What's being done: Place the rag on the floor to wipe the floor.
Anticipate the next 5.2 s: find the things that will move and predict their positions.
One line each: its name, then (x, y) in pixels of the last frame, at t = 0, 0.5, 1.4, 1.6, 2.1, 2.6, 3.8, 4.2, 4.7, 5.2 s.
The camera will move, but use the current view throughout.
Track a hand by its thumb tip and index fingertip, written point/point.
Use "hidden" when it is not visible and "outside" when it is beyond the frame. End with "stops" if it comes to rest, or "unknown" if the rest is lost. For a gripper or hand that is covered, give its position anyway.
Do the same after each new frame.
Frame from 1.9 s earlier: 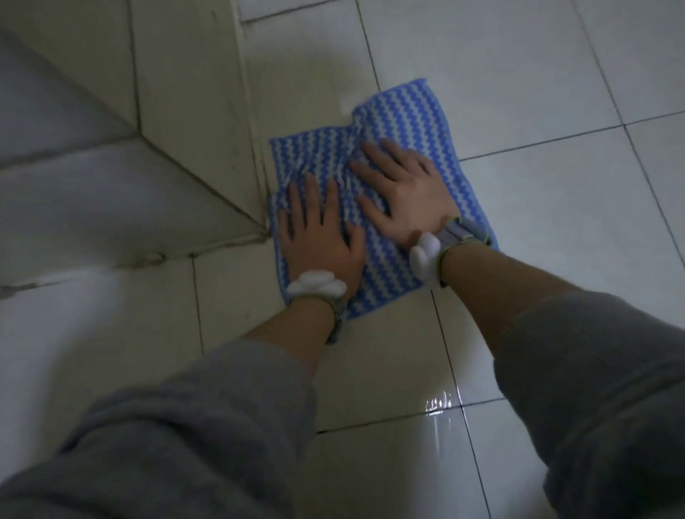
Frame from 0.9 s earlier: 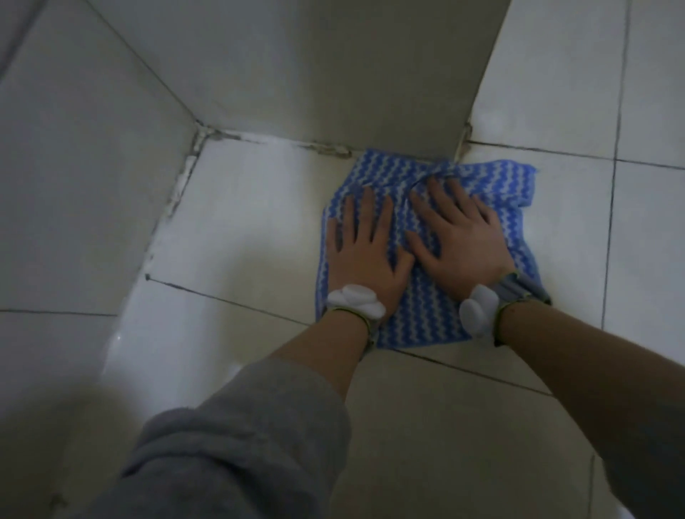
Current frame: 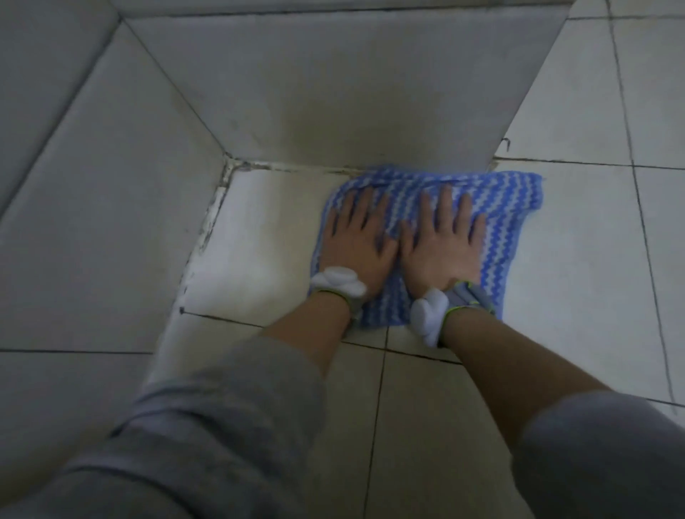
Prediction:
blue and white zigzag rag: (417, 241) (290, 251) (383, 415) (381, 410) (323, 388) (320, 301) outside outside outside (628, 368)
left hand: (388, 234)/(380, 193) (252, 256)/(236, 218) (365, 419)/(335, 357) (359, 412)/(335, 357) (312, 406)/(296, 352) (314, 287)/(293, 244) outside/(200, 507) outside (574, 518)/(541, 437) (635, 357)/(616, 296)
right hand: (407, 222)/(431, 190) (288, 244)/(298, 213) (408, 443)/(413, 386) (407, 414)/(418, 380) (317, 376)/(324, 319) (323, 293)/(322, 258) outside/(280, 501) outside outside/(630, 467) (649, 356)/(664, 310)

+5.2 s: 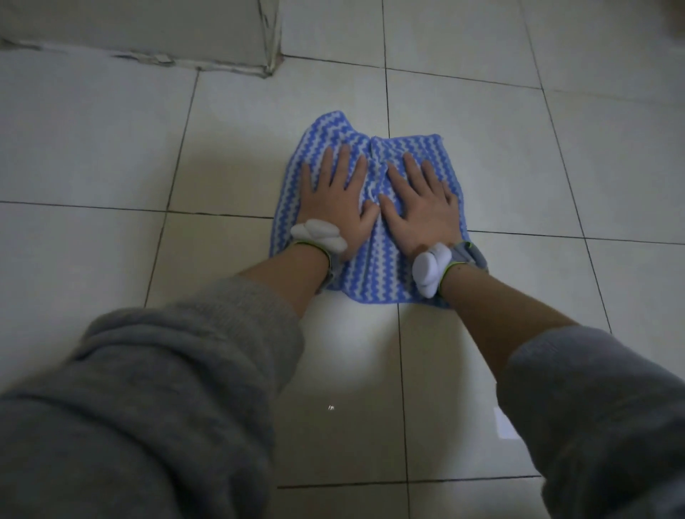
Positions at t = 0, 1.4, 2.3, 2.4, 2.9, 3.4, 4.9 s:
blue and white zigzag rag: (372, 214) (537, 510) (531, 452) (538, 448) outside outside (155, 425)
left hand: (370, 200)/(357, 155) (527, 506)/(556, 463) (553, 462)/(572, 414) (563, 452)/(576, 402) outside outside (124, 410)/(117, 348)
right hand: (381, 199)/(392, 167) outside/(585, 505) (543, 474)/(568, 449) (553, 462)/(582, 443) outside outside (167, 427)/(184, 368)

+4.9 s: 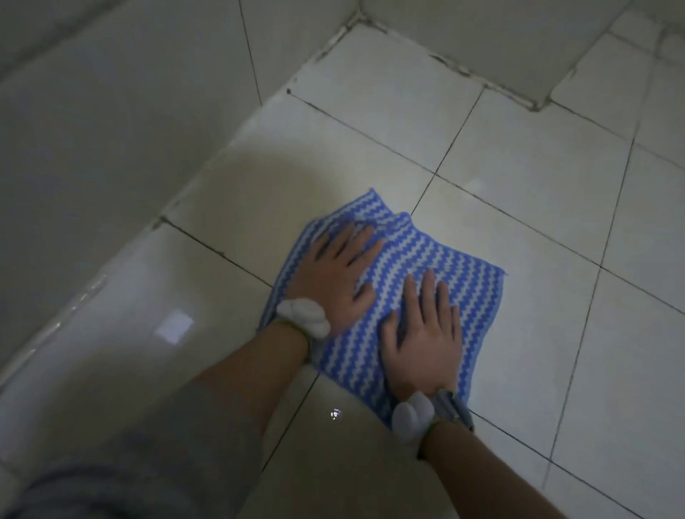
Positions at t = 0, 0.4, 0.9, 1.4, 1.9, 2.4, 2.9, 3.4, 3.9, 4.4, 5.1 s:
blue and white zigzag rag: (380, 305) (383, 290) (283, 401) (224, 443) (232, 305) (214, 281) (146, 455) (431, 478) (562, 436) outside outside
left hand: (371, 283)/(377, 242) (374, 277)/(378, 233) (257, 416)/(264, 356) (203, 423)/(210, 359) (223, 281)/(218, 237) (182, 270)/(193, 230) (150, 443)/(156, 379) (431, 487)/(423, 414) (600, 445)/(594, 387) outside/(656, 509) outside
right hand: (392, 311)/(414, 279) (391, 293)/(411, 258) (285, 428)/(312, 377) (217, 471)/(244, 402) (229, 309)/(241, 268) (195, 297)/(221, 252) (137, 493)/(157, 430) (461, 487)/(476, 440) (592, 452)/(609, 423) outside outside

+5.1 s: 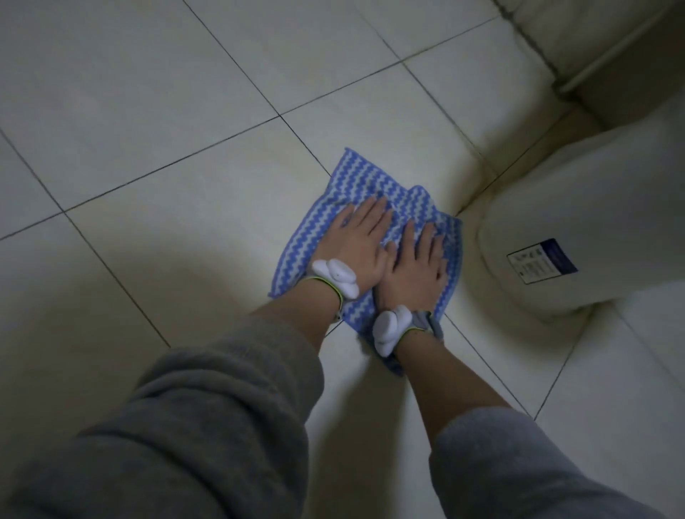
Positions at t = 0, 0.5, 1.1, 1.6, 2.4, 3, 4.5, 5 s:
blue and white zigzag rag: (372, 251) (469, 339) (326, 350) (42, 363) outside outside outside outside
left hand: (393, 241)/(390, 204) (488, 353)/(488, 303) (332, 342)/(348, 294) outside outside outside outside outside
right hand: (395, 243)/(415, 222) (505, 358)/(522, 335) (307, 371)/(345, 343) (13, 380)/(69, 307) outside outside/(1, 471) outside outside

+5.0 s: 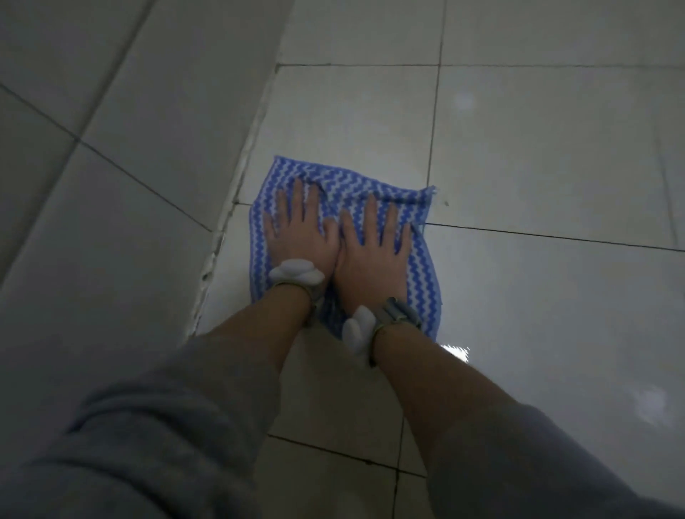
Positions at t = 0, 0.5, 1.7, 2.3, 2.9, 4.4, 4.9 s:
blue and white zigzag rag: (342, 246) (325, 237) (268, 371) (276, 355) (307, 407) outside outside
left hand: (327, 216)/(308, 183) (308, 248)/(279, 219) (247, 393)/(227, 349) (247, 361)/(233, 315) (289, 433)/(261, 383) (268, 515)/(220, 454) outside
right hand: (339, 247)/(351, 216) (311, 225)/(308, 193) (257, 405)/(251, 362) (268, 379)/(269, 328) (337, 452)/(331, 368) (285, 490)/(301, 424) outside

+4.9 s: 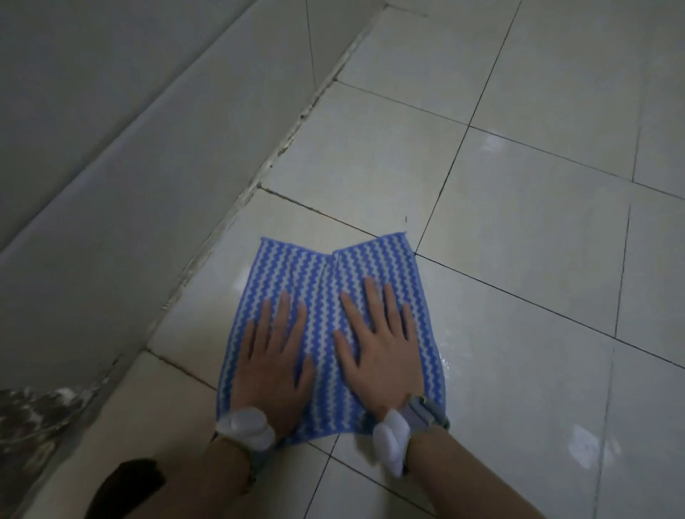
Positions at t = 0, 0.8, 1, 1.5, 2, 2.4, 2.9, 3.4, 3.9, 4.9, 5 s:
blue and white zigzag rag: (332, 337) (347, 306) (325, 380) (337, 236) (279, 368) (284, 291) (328, 363) (442, 286) (468, 368) (578, 301) (579, 289)
left hand: (309, 354)/(298, 306) (321, 311)/(308, 268) (296, 389)/(290, 339) (313, 225)/(297, 194) (240, 401)/(226, 357) (264, 274)/(248, 238) (308, 363)/(288, 318) (439, 282)/(430, 241) (467, 380)/(449, 328) (584, 276)/(587, 241) (583, 263)/(577, 228)
right hand: (340, 332)/(352, 294) (349, 313)/(355, 277) (308, 408)/(306, 360) (329, 224)/(340, 199) (266, 372)/(264, 329) (281, 279)/(293, 248) (335, 356)/(337, 319) (459, 274)/(469, 247) (478, 364)/(485, 327) (591, 299)/(618, 275) (599, 283)/(621, 263)

